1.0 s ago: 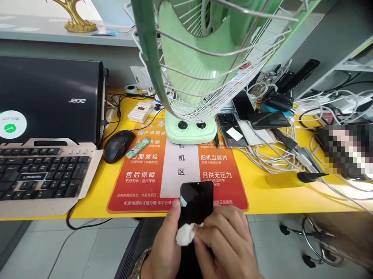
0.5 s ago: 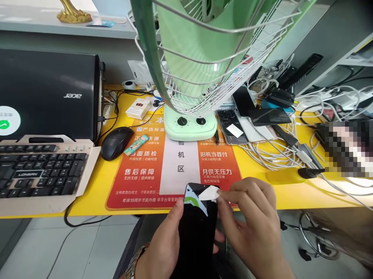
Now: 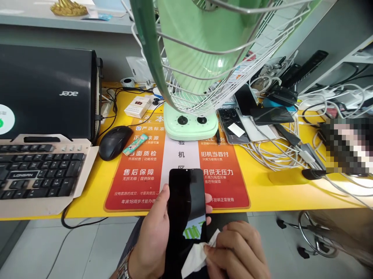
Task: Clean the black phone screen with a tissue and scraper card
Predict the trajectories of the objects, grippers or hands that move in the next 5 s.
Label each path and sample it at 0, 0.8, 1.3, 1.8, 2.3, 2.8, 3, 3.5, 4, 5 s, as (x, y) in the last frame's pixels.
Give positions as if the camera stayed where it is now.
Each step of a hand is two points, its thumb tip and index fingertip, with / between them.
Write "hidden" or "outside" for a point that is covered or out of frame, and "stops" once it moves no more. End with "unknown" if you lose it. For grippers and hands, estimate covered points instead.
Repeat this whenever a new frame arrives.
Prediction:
black smartphone: (186, 221) (190, 222) (201, 231) (192, 224) (190, 220) (187, 225) (196, 227) (186, 215) (181, 171) (186, 167)
white tissue: (205, 212) (192, 242) (201, 214) (196, 235) (190, 261) (172, 209) (194, 184) (213, 181) (227, 186) (225, 181)
left hand: (171, 185)/(204, 194) (175, 187)/(182, 176) (185, 194)/(194, 186) (177, 188)/(201, 193) (176, 188)/(197, 186) (177, 188)/(187, 183) (180, 190)/(188, 183) (172, 180)/(188, 179) (157, 156)/(173, 145) (168, 185)/(166, 156)

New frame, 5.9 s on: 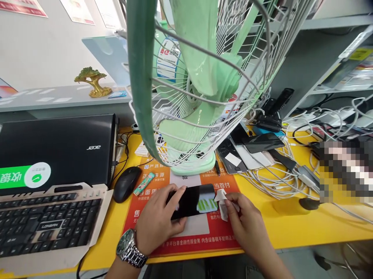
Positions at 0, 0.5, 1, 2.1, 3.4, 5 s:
black smartphone: (192, 201) (195, 208) (189, 211) (199, 205) (200, 203) (201, 202)
white tissue: (221, 203) (224, 203) (208, 196) (188, 193) (179, 195) (180, 208)
left hand: (179, 212)/(185, 188) (180, 221)/(185, 191) (173, 224)/(176, 193) (174, 221)/(181, 191) (172, 218)/(179, 191) (170, 217)/(179, 191)
right hand: (228, 201)/(226, 202) (231, 200)/(231, 203) (217, 204)/(213, 206) (190, 205)/(187, 207) (183, 203)/(182, 204) (187, 216)/(190, 214)

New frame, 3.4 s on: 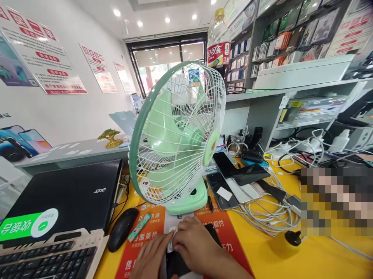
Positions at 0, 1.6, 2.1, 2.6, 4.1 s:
white tissue: (171, 239) (173, 255) (177, 244) (176, 251) (206, 231)
right hand: (176, 249)/(175, 250) (179, 265)/(183, 263) (180, 256)/(185, 250) (182, 271)/(183, 268) (208, 240)/(205, 248)

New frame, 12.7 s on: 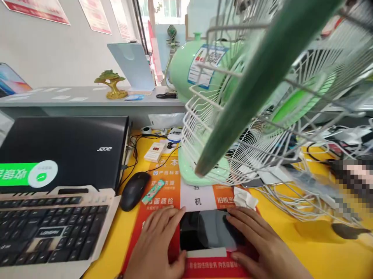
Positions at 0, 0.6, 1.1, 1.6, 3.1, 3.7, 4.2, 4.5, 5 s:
clear screen protector: (220, 229) (202, 229) (202, 229) (211, 227) stops
left hand: (172, 245)/(183, 210) (177, 248)/(184, 209) (180, 246)/(186, 209) (179, 244)/(188, 213) (180, 243)/(193, 217) (180, 241)/(192, 215) (180, 242)/(192, 216) (181, 242)/(191, 214) (182, 244)/(189, 211)
right hand: (237, 247)/(227, 217) (218, 243)/(206, 216) (215, 241)/(204, 214) (232, 242)/(222, 209) stops

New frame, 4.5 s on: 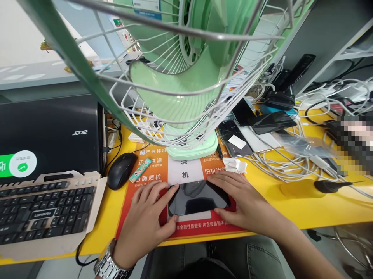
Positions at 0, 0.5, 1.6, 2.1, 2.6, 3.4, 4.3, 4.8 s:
right hand: (219, 205)/(208, 181) (219, 205)/(208, 181) (205, 207)/(195, 185) (218, 191)/(211, 174) (214, 198)/(206, 194) (211, 197)/(206, 194) outside/(369, 161) (335, 157)/(349, 167)

